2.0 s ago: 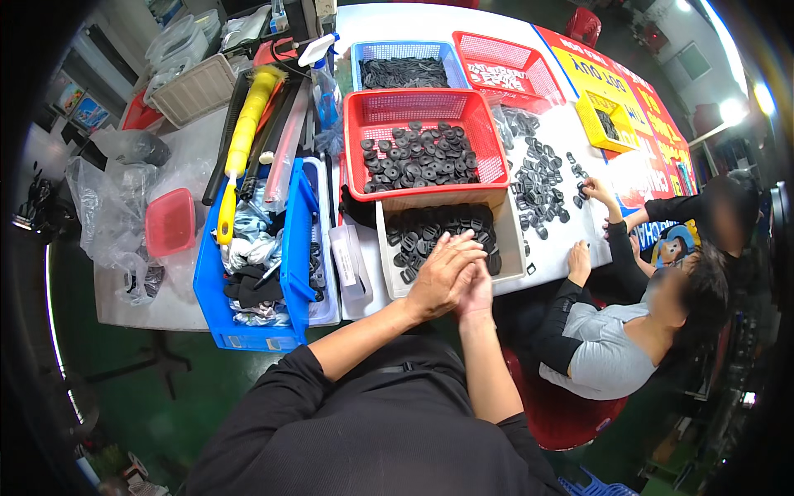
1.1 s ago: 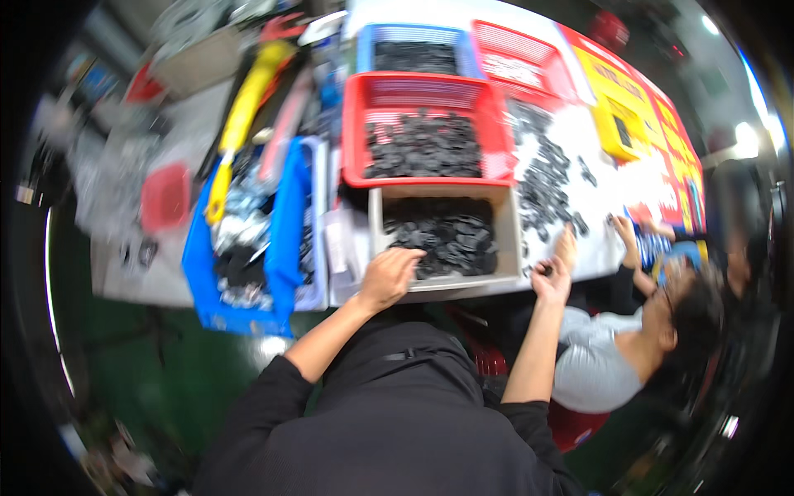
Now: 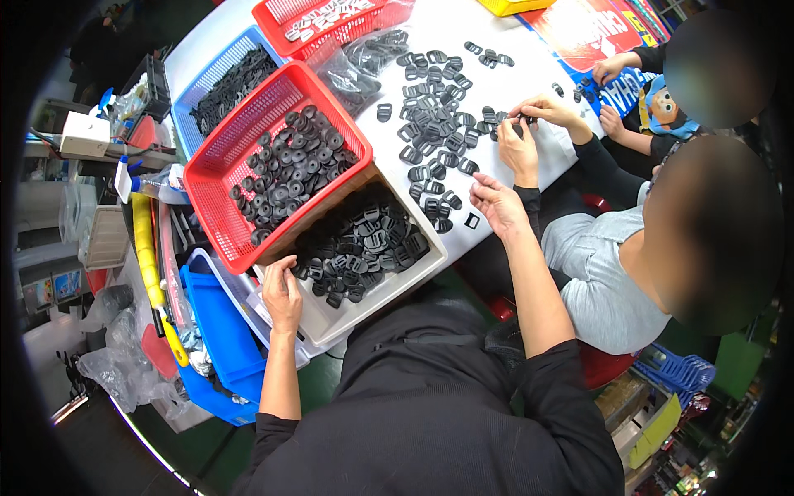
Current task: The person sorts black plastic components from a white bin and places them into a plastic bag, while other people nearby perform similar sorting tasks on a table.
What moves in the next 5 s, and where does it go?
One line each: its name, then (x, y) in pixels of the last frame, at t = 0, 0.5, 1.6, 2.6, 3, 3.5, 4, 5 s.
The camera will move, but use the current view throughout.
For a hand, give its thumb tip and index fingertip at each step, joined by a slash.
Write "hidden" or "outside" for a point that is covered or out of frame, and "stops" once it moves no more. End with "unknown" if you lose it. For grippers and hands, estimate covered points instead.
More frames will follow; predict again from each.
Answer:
pile of black ladder-lock buckles: (434, 109) (434, 109) (434, 109) (436, 101) (437, 96) (445, 122) stops
right hand: (475, 183)/(473, 179) (470, 205)/(467, 196) (427, 173)/(424, 158) (420, 134)/(422, 114) (410, 110)/(413, 91) (445, 84)/(444, 83) (434, 86)/(443, 84) (491, 207)/(495, 206)

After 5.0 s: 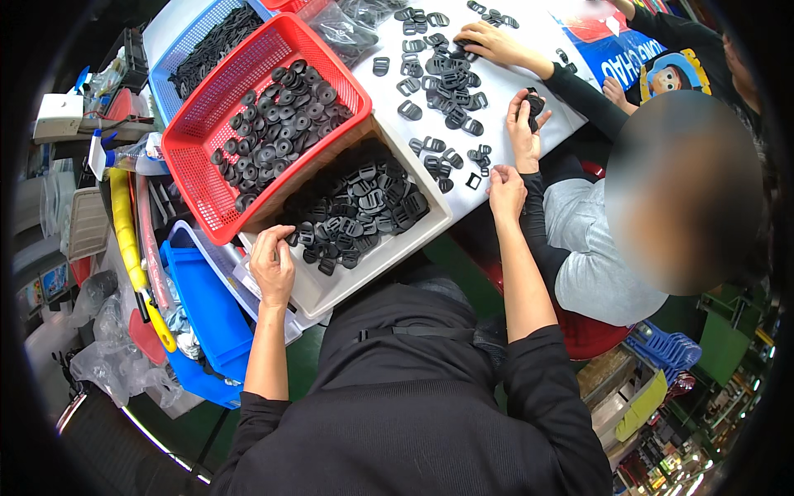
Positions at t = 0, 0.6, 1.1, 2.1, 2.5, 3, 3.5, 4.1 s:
right hand: (491, 170)/(494, 169) (487, 162)/(491, 163) (493, 173)/(493, 173) (480, 160)/(486, 150) (438, 133)/(437, 123) (455, 134)/(454, 128) (412, 85)/(415, 65) (466, 61)/(472, 49)

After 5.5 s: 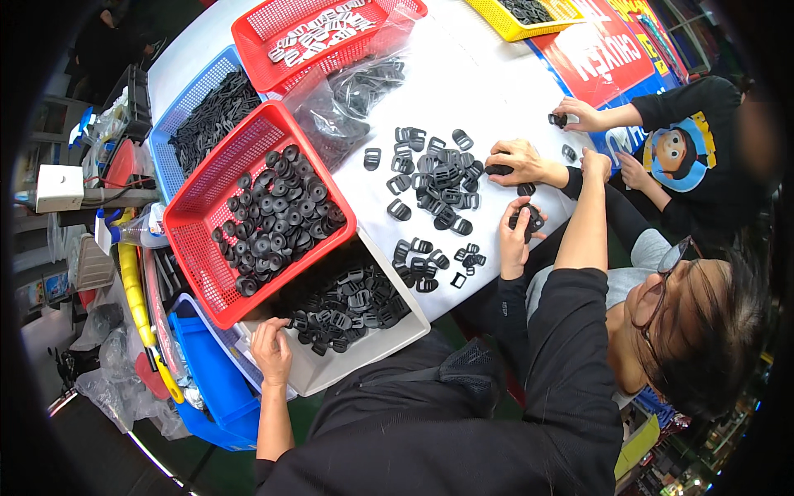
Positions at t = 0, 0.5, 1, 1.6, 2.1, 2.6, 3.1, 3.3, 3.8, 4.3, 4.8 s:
left hand: (278, 332)/(284, 323) (279, 332)/(284, 323) (281, 331)/(283, 321) (281, 321)/(286, 315) (281, 316)/(287, 311) stops
right hand: (592, 142)/(596, 146) (405, 170)/(397, 158) (278, 387)/(264, 376) (291, 383)/(273, 371) (312, 378)/(297, 361) (336, 371)/(317, 359) stops

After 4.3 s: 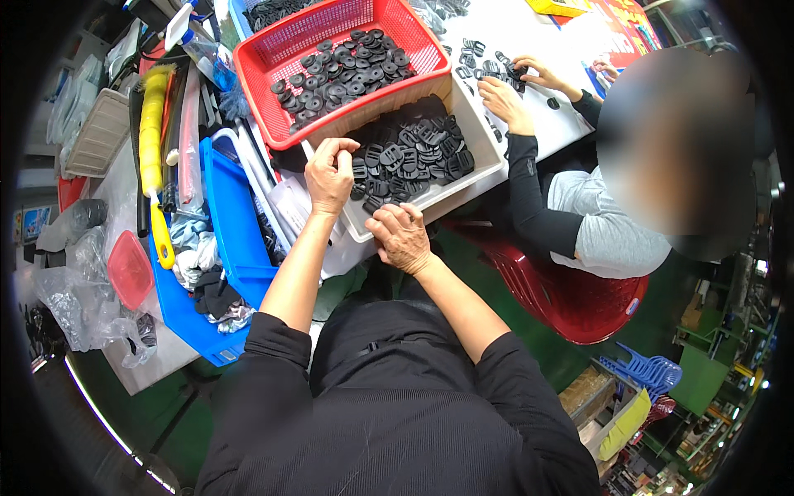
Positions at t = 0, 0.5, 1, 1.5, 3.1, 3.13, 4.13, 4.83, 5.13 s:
left hand: (341, 148)/(352, 144) (341, 144)/(352, 140) (340, 149)/(350, 146) (335, 154)/(345, 149) (329, 158)/(340, 153) stops
right hand: (379, 239)/(367, 222) (379, 235)/(369, 217) (378, 239)/(365, 222) (397, 218)/(384, 201) (421, 183)/(425, 177) stops

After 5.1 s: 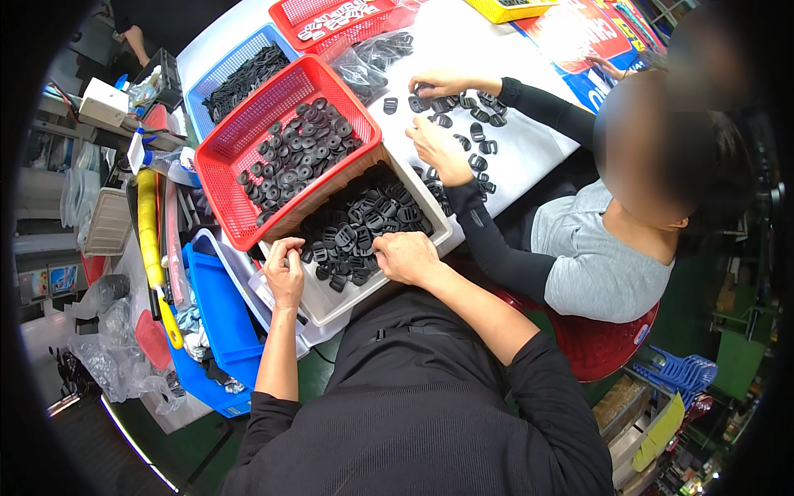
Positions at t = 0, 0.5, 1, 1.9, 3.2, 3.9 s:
right hand: (379, 256)/(380, 250) (380, 254)/(380, 251) (355, 294)/(353, 288) (355, 286)/(358, 280) stops

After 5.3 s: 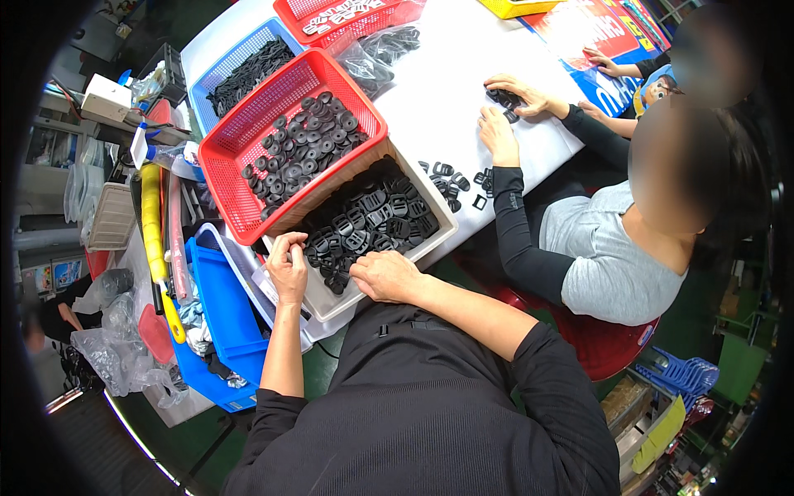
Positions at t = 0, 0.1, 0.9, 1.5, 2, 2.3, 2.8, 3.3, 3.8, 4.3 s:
right hand: (357, 281)/(362, 276) (357, 281)/(362, 275) (357, 281)/(362, 275) (357, 280)/(362, 274) (356, 280)/(361, 274) (360, 279)/(363, 274) (365, 492)/(419, 473) (317, 465)/(365, 459) (354, 265)/(366, 258) (349, 270)/(358, 260)

